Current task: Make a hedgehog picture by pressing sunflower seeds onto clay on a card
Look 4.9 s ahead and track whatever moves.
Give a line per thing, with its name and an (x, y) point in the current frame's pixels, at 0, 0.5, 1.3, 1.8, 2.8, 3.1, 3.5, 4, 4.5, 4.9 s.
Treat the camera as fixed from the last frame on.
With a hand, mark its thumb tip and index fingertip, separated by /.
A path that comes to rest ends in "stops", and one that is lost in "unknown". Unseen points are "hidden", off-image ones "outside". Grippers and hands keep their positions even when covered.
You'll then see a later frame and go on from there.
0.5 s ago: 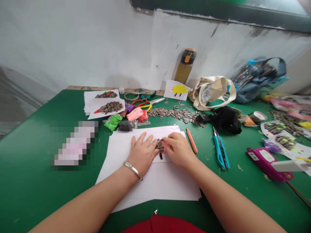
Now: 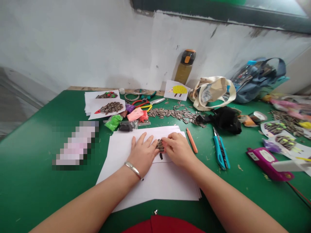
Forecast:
striped sunflower seed: hidden hidden hidden (167, 125) (162, 141) (161, 140) (161, 140) (160, 140) hidden hidden
right hand: (166, 143)/(162, 144) (174, 139)/(166, 135) (162, 118)/(159, 120) (168, 125)/(166, 126) (167, 140)/(163, 142) (165, 140)/(163, 143) (166, 141)/(163, 146) (167, 142)/(165, 149) (179, 116)/(175, 118) (175, 115)/(173, 116)

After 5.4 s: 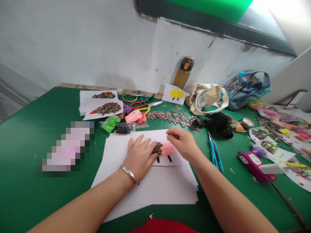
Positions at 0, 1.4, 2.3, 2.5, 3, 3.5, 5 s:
striped sunflower seed: (168, 135) (161, 145) (161, 146) (161, 146) hidden hidden hidden
left hand: (155, 153)/(157, 143) (156, 153)/(160, 148) (155, 152)/(160, 148) (155, 152)/(159, 148) (154, 154)/(160, 144) (152, 151)/(156, 149) (151, 153)/(153, 155)
right hand: (170, 135)/(166, 135) (163, 146)/(162, 152) (167, 148)/(167, 156) (166, 148)/(166, 156) (177, 126)/(172, 130) (166, 139)/(160, 142) (158, 146)/(154, 149)

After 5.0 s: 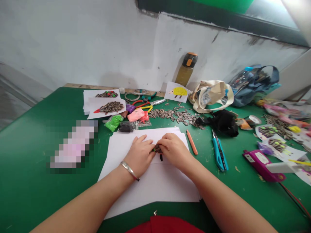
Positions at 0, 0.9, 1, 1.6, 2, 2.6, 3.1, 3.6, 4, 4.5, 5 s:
left hand: (154, 151)/(156, 152) (155, 151)/(156, 151) (155, 151)/(156, 151) (156, 151)/(157, 151) (155, 150)/(158, 150) (155, 151)/(157, 151) (154, 147)/(156, 146) (156, 145)/(157, 143) (157, 149)/(159, 144) (157, 152)/(159, 143) (157, 151)/(158, 141)
right hand: (161, 144)/(157, 147) (161, 145)/(160, 151) (161, 145)/(159, 151) (160, 144)/(159, 150) (162, 145)/(157, 149) (162, 147)/(159, 153) (165, 146)/(159, 150) (168, 144)/(164, 150) (172, 143)/(166, 145) (177, 133)/(171, 131) (174, 116)/(171, 119)

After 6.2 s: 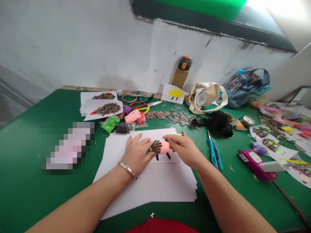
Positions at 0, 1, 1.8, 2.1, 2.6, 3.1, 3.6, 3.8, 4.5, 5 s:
striped sunflower seed: (167, 140) (164, 148) (162, 148) (161, 147) (161, 147) hidden hidden hidden hidden hidden
right hand: (171, 140)/(163, 140) (169, 144)/(164, 149) (166, 145)/(167, 152) (165, 145)/(164, 151) (163, 146)/(162, 151) (168, 146)/(167, 152) (167, 148)/(167, 155) (171, 145)/(172, 155) (168, 147)/(170, 156) (168, 147)/(167, 157)

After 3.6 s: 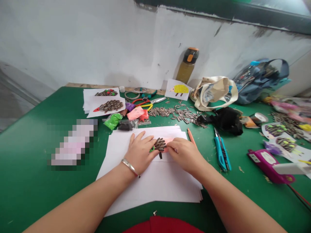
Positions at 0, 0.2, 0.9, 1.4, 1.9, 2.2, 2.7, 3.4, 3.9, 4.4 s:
right hand: (170, 146)/(170, 154) (174, 143)/(176, 153) (172, 145)/(173, 155) (171, 145)/(171, 155) (171, 146)/(170, 154) (170, 146)/(166, 151) (170, 148)/(163, 151) (168, 150)/(164, 154) (168, 149)/(164, 153) (173, 143)/(170, 149)

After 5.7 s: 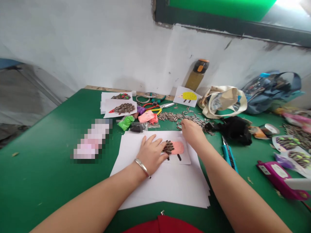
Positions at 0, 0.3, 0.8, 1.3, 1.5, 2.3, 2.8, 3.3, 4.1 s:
striped sunflower seed: hidden (171, 142) (175, 146) (176, 150) (176, 149) (174, 149) (172, 149) hidden hidden
left hand: (167, 155)/(168, 144) (172, 152)/(171, 144) (168, 149)/(171, 144) (167, 153)/(167, 141) (167, 152)/(167, 141) (166, 151)/(167, 143) stops
right hand: (184, 125)/(181, 126) (176, 141)/(170, 141) (178, 144)/(173, 147) (181, 148)/(175, 150) (181, 148)/(177, 153) (179, 149)/(176, 154) (177, 150)/(174, 154) (182, 149)/(180, 153) (179, 152)/(178, 155)

